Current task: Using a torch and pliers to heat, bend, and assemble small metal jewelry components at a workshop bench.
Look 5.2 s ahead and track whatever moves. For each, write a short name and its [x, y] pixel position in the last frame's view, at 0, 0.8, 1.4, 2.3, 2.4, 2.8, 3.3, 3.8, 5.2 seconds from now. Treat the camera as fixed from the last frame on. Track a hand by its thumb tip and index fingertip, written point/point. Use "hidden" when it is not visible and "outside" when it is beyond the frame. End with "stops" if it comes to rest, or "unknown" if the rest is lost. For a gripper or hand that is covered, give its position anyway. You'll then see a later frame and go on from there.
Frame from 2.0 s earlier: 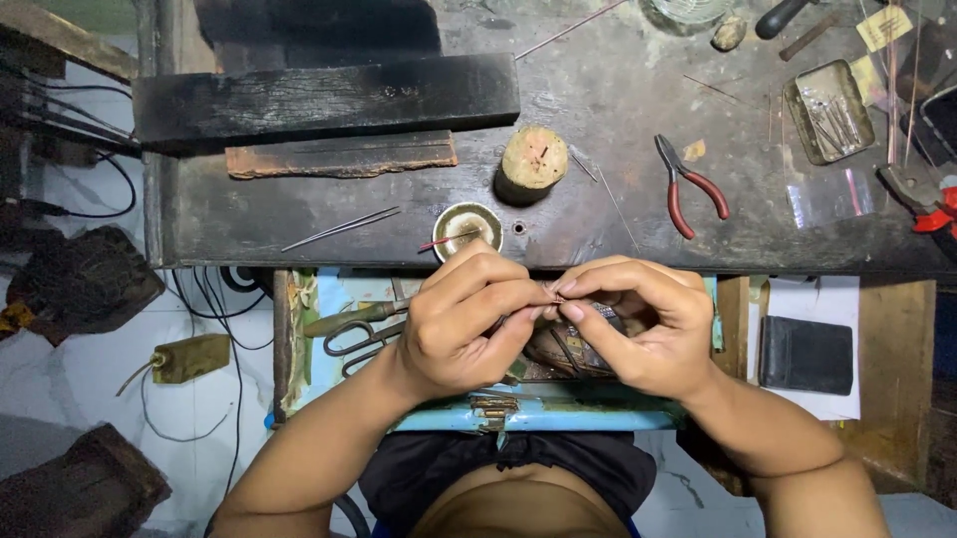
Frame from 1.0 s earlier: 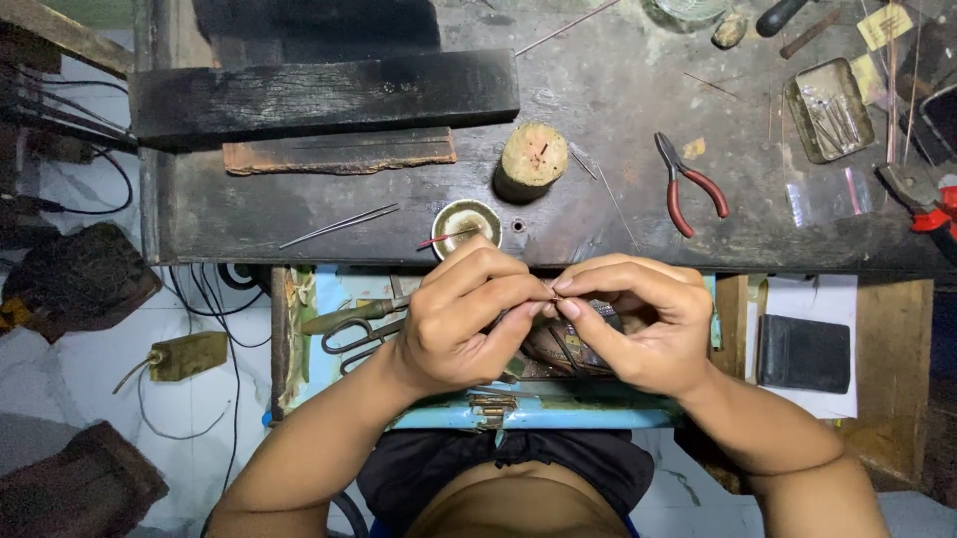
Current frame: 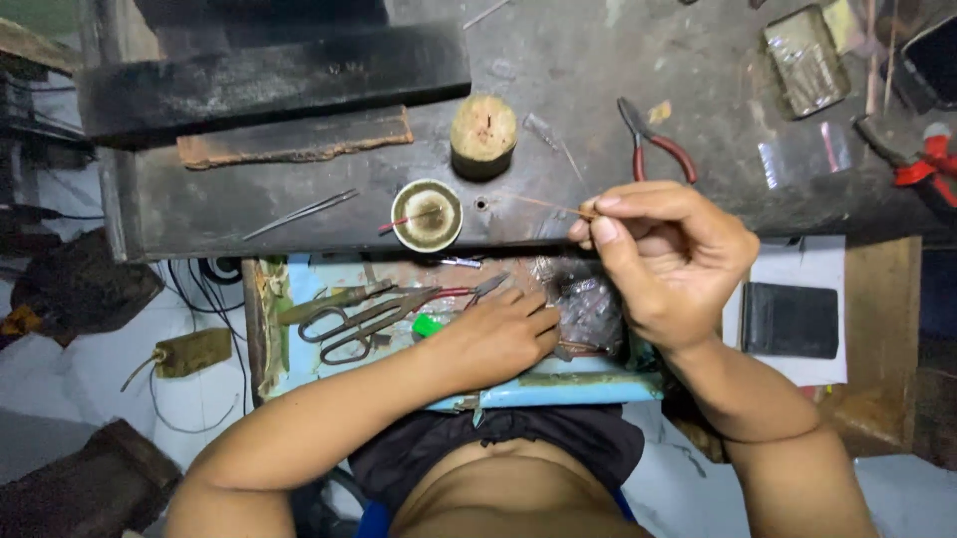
small copper jewelry piece: [589, 214] [569, 246] [560, 255] [558, 257] [558, 257] [557, 260] [551, 289] [533, 250] [513, 322]
thin copper wire: [549, 205] [517, 237] [508, 243] [507, 246] [506, 246] [505, 251] [493, 277] [462, 272] [495, 325]
dark pliers with worn reddish-brown handles: [571, 348] [537, 303] [533, 286] [532, 289] [531, 289] [531, 293] [533, 310] [484, 315] [484, 336]
left hand: [545, 347]/[543, 336] [559, 322]/[541, 258] [546, 299]/[540, 245] [548, 298]/[540, 245] [548, 297]/[540, 247] [548, 299]/[540, 250] [550, 313]/[539, 273] [511, 309]/[505, 286] [513, 313]/[502, 328]
right hand: [600, 226]/[611, 212] [580, 261]/[589, 243] [568, 267]/[578, 250] [567, 268]/[576, 252] [567, 268]/[576, 252] [567, 272]/[577, 255] [559, 300]/[571, 280] [535, 270]/[546, 240] [494, 327]/[508, 308]

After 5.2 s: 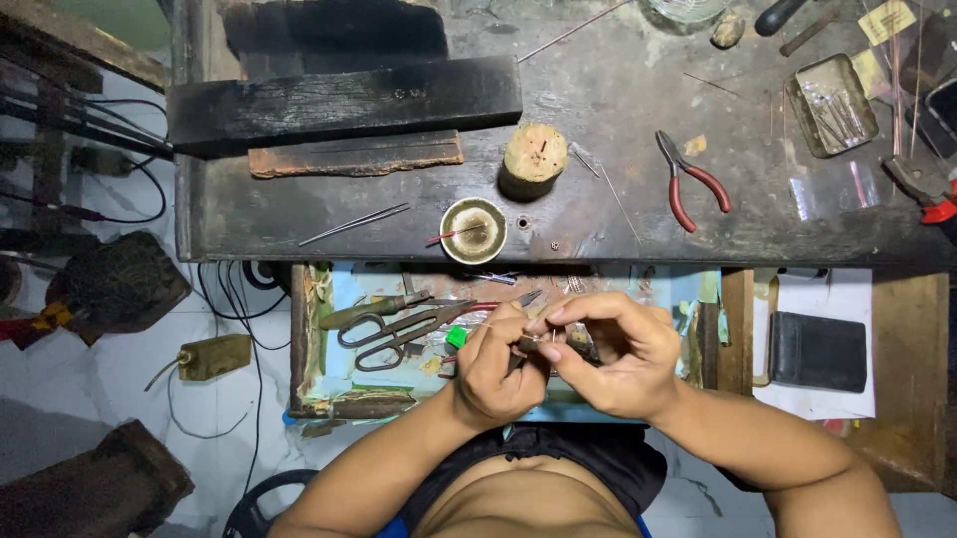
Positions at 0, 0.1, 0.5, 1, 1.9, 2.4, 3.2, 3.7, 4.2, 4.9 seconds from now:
small copper jewelry piece: [553, 335] [556, 343] [545, 378] [550, 394] [565, 355] [556, 344] [547, 342] [543, 340] [542, 334] [597, 281]
thin copper wire: [535, 338] [538, 344] [533, 375] [545, 354] [567, 317] [561, 302] [555, 303] [552, 298] [547, 291] hidden
dark pliers with worn reddish-brown handles: [525, 347] [527, 353] [525, 381] [528, 386] [529, 356] [528, 345] [523, 345] [520, 342] [520, 337] [473, 368]
left hand: [552, 327]/[541, 341] [555, 333]/[543, 348] [548, 361]/[536, 367] [524, 388]/[528, 385] [540, 382]/[550, 358] [546, 355]/[548, 351] [542, 353]/[540, 350] [542, 355]/[541, 354] [542, 349]/[535, 348] [428, 378]/[435, 353]
right hand: [535, 339]/[549, 321] [536, 348]/[550, 329] [550, 382]/[560, 364] [557, 404]/[568, 383] [565, 368]/[580, 352] [554, 348]/[572, 335] [549, 345]/[561, 336] [550, 342]/[559, 338] [547, 338]/[559, 326] [606, 284]/[621, 266]

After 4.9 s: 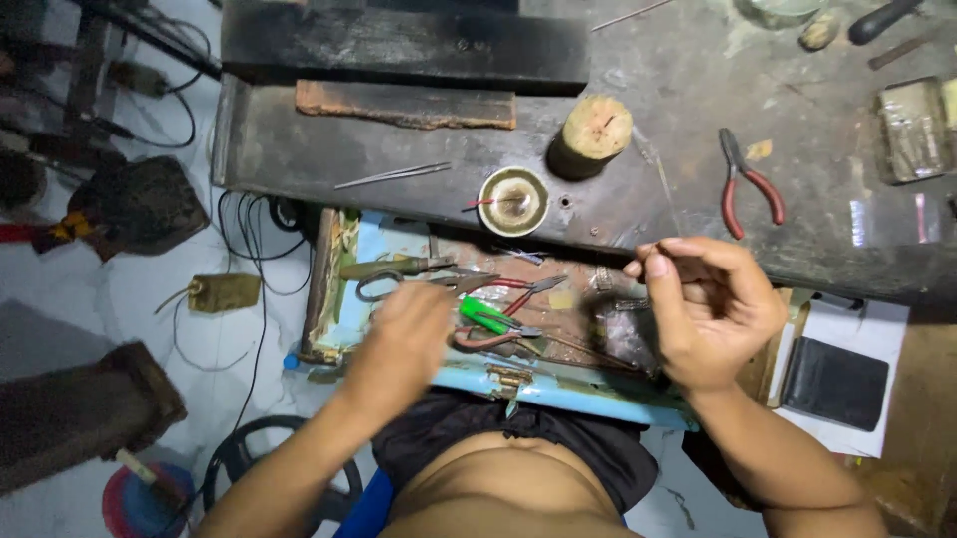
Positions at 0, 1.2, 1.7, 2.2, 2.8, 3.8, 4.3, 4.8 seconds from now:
small copper jewelry piece: [646, 256] [663, 255] [658, 252] [653, 251] [655, 249] [663, 210] [667, 191] [628, 234]
dark metal shears with loop handles: [425, 284] [597, 321] [595, 319] [591, 318] [595, 317] [551, 320] [455, 302] [457, 274]
left hand: [452, 332]/[463, 308] [566, 376]/[583, 350] [564, 372]/[576, 353] [561, 369]/[576, 351] [564, 368]/[585, 344] [511, 353]/[524, 333] [422, 323]/[426, 293] [570, 297]/[589, 265]
right hand: [655, 260]/[675, 243] [671, 274]/[692, 253] [663, 272]/[683, 251] [657, 269]/[680, 249] [660, 267]/[680, 249] [720, 186]/[742, 149] [679, 199]/[700, 166] [638, 257]/[671, 218]

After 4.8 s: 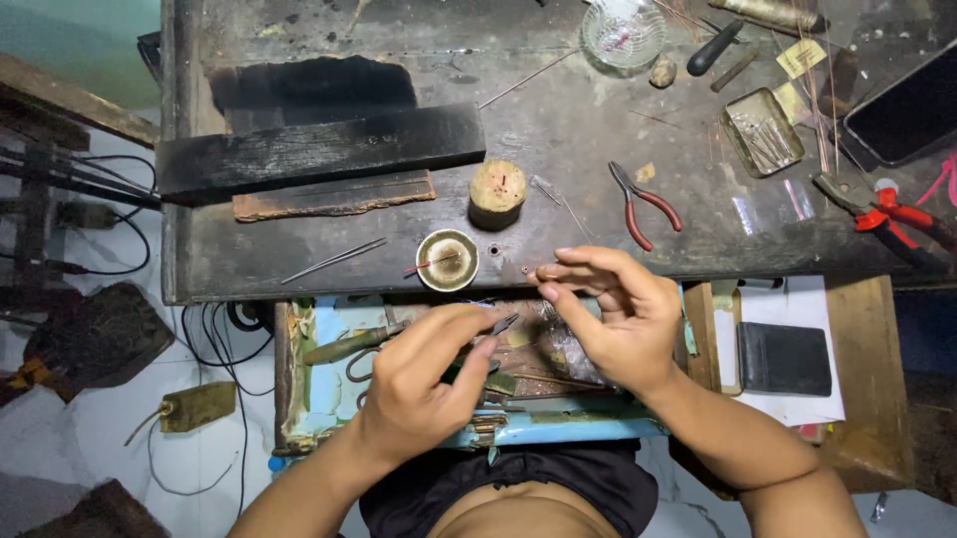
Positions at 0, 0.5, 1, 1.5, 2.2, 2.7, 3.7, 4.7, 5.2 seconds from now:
small copper jewelry piece: [534, 278] [533, 291] [530, 292] [532, 291] [533, 267] [522, 278] [534, 296] [535, 303] [536, 307]
left hand: [491, 346]/[498, 315] [524, 308]/[528, 300] [518, 294]/[526, 291] [517, 288]/[533, 290] [480, 267]/[490, 267] [505, 272]/[509, 277] [520, 296]/[529, 303] [522, 301]/[529, 307] [526, 308]/[533, 310]
right hand: [549, 295]/[563, 258] [539, 296]/[550, 282] [534, 295]/[544, 282] [525, 298]/[537, 279] [539, 273]/[538, 252] [531, 283]/[527, 273] [539, 297]/[543, 295] [539, 303]/[545, 305] [544, 308]/[549, 315]

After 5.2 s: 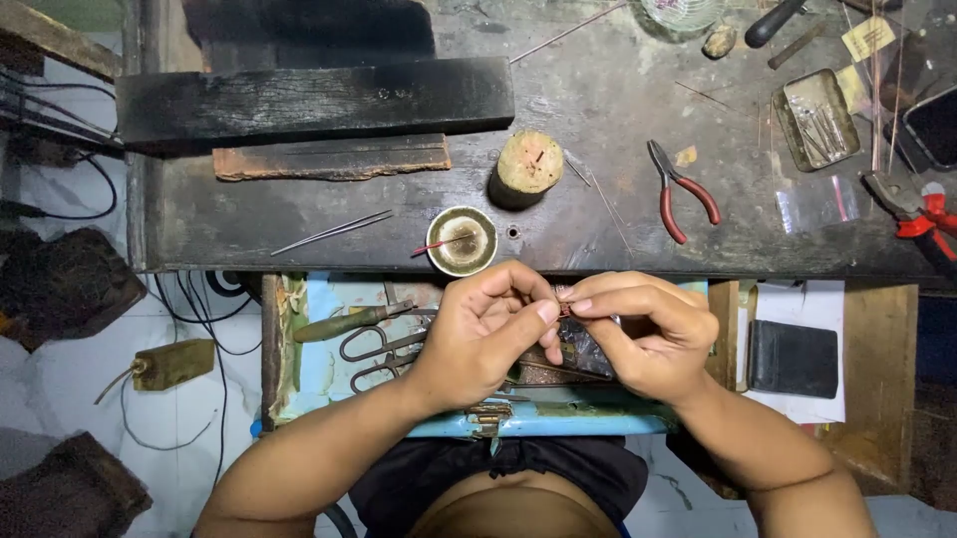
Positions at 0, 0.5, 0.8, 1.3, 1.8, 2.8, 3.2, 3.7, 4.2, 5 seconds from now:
small copper jewelry piece: [564, 306] [575, 306] [580, 318] stops
left hand: [553, 308]/[559, 309] [566, 323]/[568, 315] [577, 322]/[570, 303] [571, 323]/[575, 315] [573, 322]/[573, 317] [573, 327]/[565, 312] [576, 324]/[564, 312] [563, 320]/[567, 312] [565, 322]/[571, 310] [577, 325]/[567, 317]
right hand: [571, 306]/[578, 316] [583, 301]/[586, 304] [589, 309]/[589, 310] [587, 314]/[586, 318] stops

